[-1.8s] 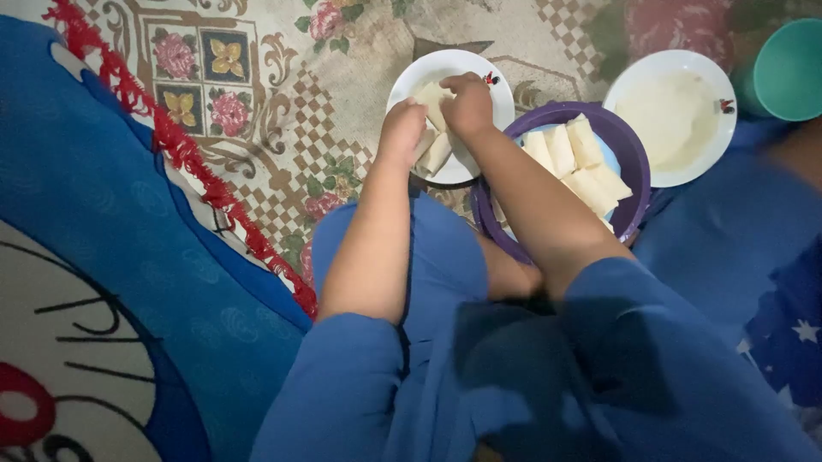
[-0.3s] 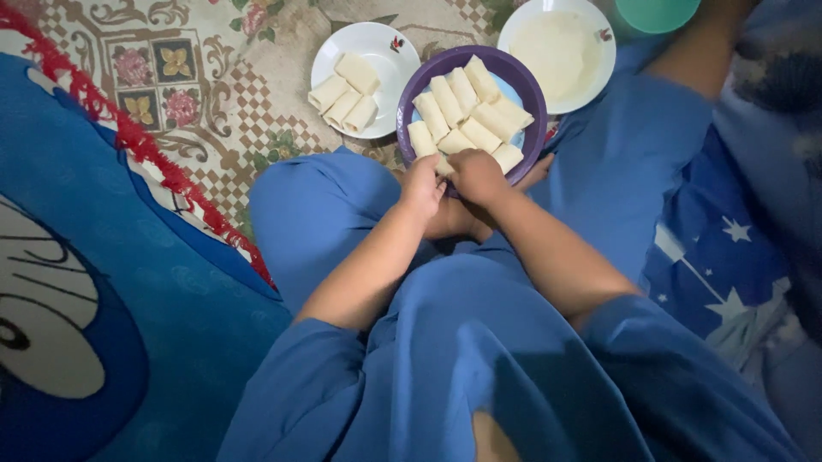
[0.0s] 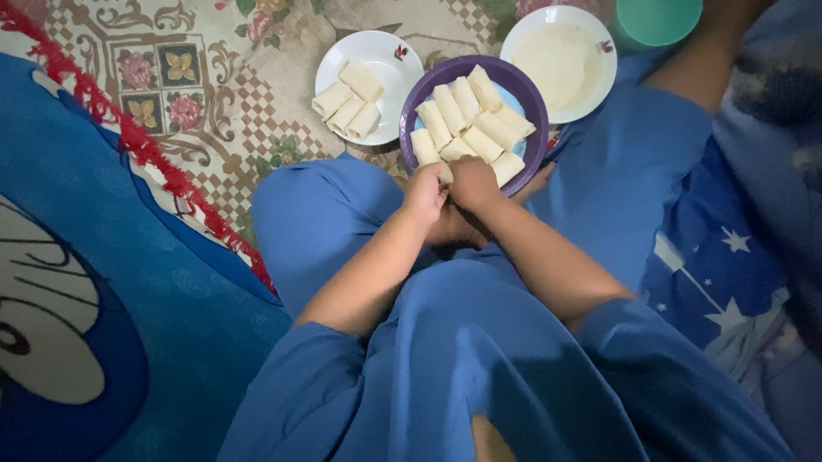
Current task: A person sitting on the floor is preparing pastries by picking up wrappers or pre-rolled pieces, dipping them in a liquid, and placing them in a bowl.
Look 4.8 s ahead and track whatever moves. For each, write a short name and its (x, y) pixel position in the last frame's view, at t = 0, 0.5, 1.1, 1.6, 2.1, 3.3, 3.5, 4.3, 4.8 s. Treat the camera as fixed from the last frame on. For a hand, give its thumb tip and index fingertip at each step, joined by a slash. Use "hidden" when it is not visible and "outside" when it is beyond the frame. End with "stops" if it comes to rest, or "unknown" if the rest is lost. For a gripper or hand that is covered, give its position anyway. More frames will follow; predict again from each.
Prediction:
pale rolled pastry: (444, 173) (453, 164) (449, 164) (453, 155) (438, 96) (384, 63) (377, 72) stops
pale rolled pastry: (506, 167) (506, 167) (506, 167) (506, 167) (506, 167) hidden hidden (490, 177) (493, 171)
left hand: (446, 158)/(428, 161) (451, 162)/(436, 162) (450, 153)/(448, 151) (449, 145)/(445, 141) (434, 99)/(435, 90) (340, 50)/(359, 74) (347, 60)/(363, 79) (468, 164)/(461, 170) (474, 176)/(469, 178)
right hand: (451, 184)/(453, 171) (449, 176)/(459, 164) (451, 161)/(453, 149) (454, 154)/(456, 144) (443, 103)/(444, 87) (399, 64)/(397, 59) (408, 58)/(399, 50) (501, 167)/(500, 161) (502, 165)/(508, 154)

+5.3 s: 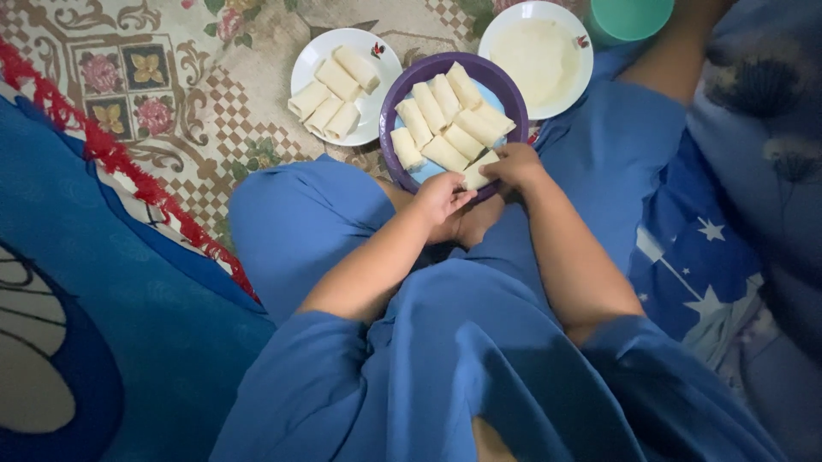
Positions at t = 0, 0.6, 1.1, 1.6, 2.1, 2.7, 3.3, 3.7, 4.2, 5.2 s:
pale rolled pastry: (482, 171) (468, 160) (469, 164) (470, 163) (470, 161) (466, 170) (484, 151) (465, 129) (381, 107) (383, 99)
left hand: (462, 174)/(462, 178) (464, 172)/(458, 149) (466, 169)/(458, 156) (470, 165)/(461, 152) (465, 155)/(449, 148) (468, 164)/(453, 153) (481, 209)/(479, 208) (462, 174)/(442, 158) (387, 115)/(378, 101) (366, 107)/(361, 88)
right hand: (486, 173)/(494, 159) (477, 171)/(479, 148) (476, 164)/(488, 117) (478, 166)/(489, 112) (483, 157)/(482, 147) (474, 168)/(474, 157) (486, 151)/(487, 142) (467, 129)/(472, 122) (385, 100)/(389, 89) (395, 81)/(403, 80)

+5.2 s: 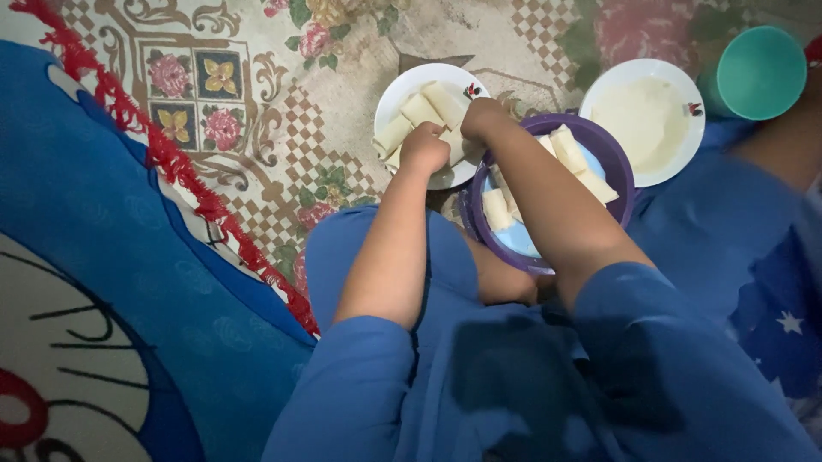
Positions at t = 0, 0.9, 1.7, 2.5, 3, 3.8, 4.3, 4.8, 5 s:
pale rolled pastry: (456, 142) (463, 158) stops
pale rolled pastry: (536, 229) (536, 229) (521, 211) (536, 217) (556, 217) (549, 236) (537, 191) (483, 120) (476, 115)
left hand: (443, 153)/(438, 131) (489, 183)/(493, 178) (526, 228)/(505, 215) (543, 236)/(532, 212) (565, 242)/(537, 204) (552, 236)/(544, 224) (524, 192)/(519, 177) (466, 135)/(460, 127) (468, 132)/(458, 126)
right hand: (468, 124)/(475, 123) (503, 172)/(501, 174) (539, 227)/(539, 210) (534, 232)/(544, 208) (552, 229)/(559, 214) (552, 244)/(554, 229) (537, 200)/(535, 186) (484, 127)/(489, 110) (486, 121)/(484, 104)

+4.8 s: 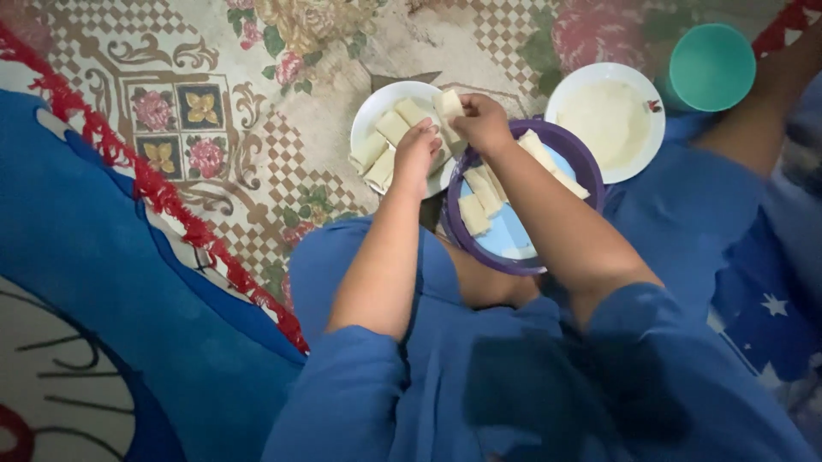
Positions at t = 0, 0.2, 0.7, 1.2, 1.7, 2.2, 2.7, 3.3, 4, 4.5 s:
pale rolled pastry: (450, 113) (444, 110) (439, 112) (432, 108) stops
pale rolled pastry: (474, 214) (474, 214) (474, 214) (474, 214) (483, 221) (481, 213) (505, 226) (500, 220) (522, 211) (518, 221)
left hand: (433, 128)/(429, 121) (436, 126)/(427, 121) (432, 124)/(427, 117) (496, 194)/(495, 192) (471, 211)/(460, 188) (465, 204)/(448, 189) (486, 215)/(473, 204) (486, 222)/(474, 209) (506, 206)/(485, 195) (515, 208)/(507, 204)
right hand: (451, 120)/(455, 103) (453, 114)/(450, 97) (456, 103)/(453, 95) (508, 200)/(509, 201) (529, 215)/(525, 206) (511, 215)/(508, 207) (500, 222)/(498, 205) (487, 227)/(494, 214) (515, 205)/(514, 194) (515, 218)/(514, 185)

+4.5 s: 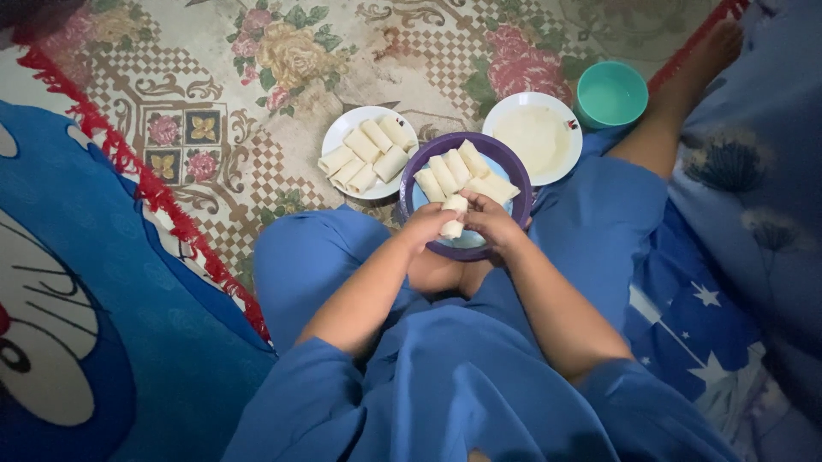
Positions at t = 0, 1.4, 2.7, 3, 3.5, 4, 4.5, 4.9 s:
pale rolled pastry: (453, 217) (458, 207) (376, 141) (374, 141) (372, 141) (372, 148) stops
left hand: (461, 212)/(457, 211) (458, 208)/(453, 206) (354, 132)/(364, 143) (347, 125)/(364, 141) (353, 130)/(368, 146) (369, 146)/(375, 156) (435, 213)/(430, 206) (446, 230)/(446, 219)
right hand: (459, 220)/(461, 193) (455, 210)/(458, 200) (379, 147)/(383, 131) (382, 149)/(386, 135) (378, 151)/(378, 128) (390, 184)/(390, 174) (471, 226)/(471, 218) (485, 223)/(481, 217)

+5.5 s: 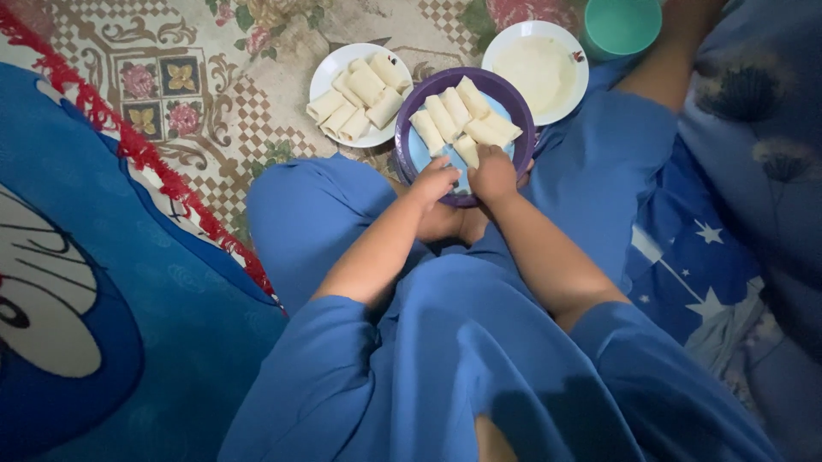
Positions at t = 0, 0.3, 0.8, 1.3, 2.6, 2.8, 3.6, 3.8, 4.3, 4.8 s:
pale rolled pastry: (466, 151) (464, 157) (463, 159) (457, 161) (367, 103) (352, 96) (352, 86) (350, 91) stops
left hand: (461, 171)/(447, 159) (464, 165)/(448, 156) (464, 166)/(453, 156) (461, 162)/(458, 157) (342, 101)/(342, 95) (339, 90)/(347, 96) (329, 71)/(343, 92) (340, 75)/(343, 91) (439, 146)/(442, 144) (468, 164)/(457, 159)
right hand: (473, 167)/(481, 145) (466, 166)/(475, 153) (464, 173)/(471, 155) (458, 173)/(460, 152) (375, 107)/(377, 94) (365, 100)/(367, 88) (362, 96)/(366, 97) (383, 101)/(376, 96) (479, 133)/(483, 130) (481, 156)/(485, 142)

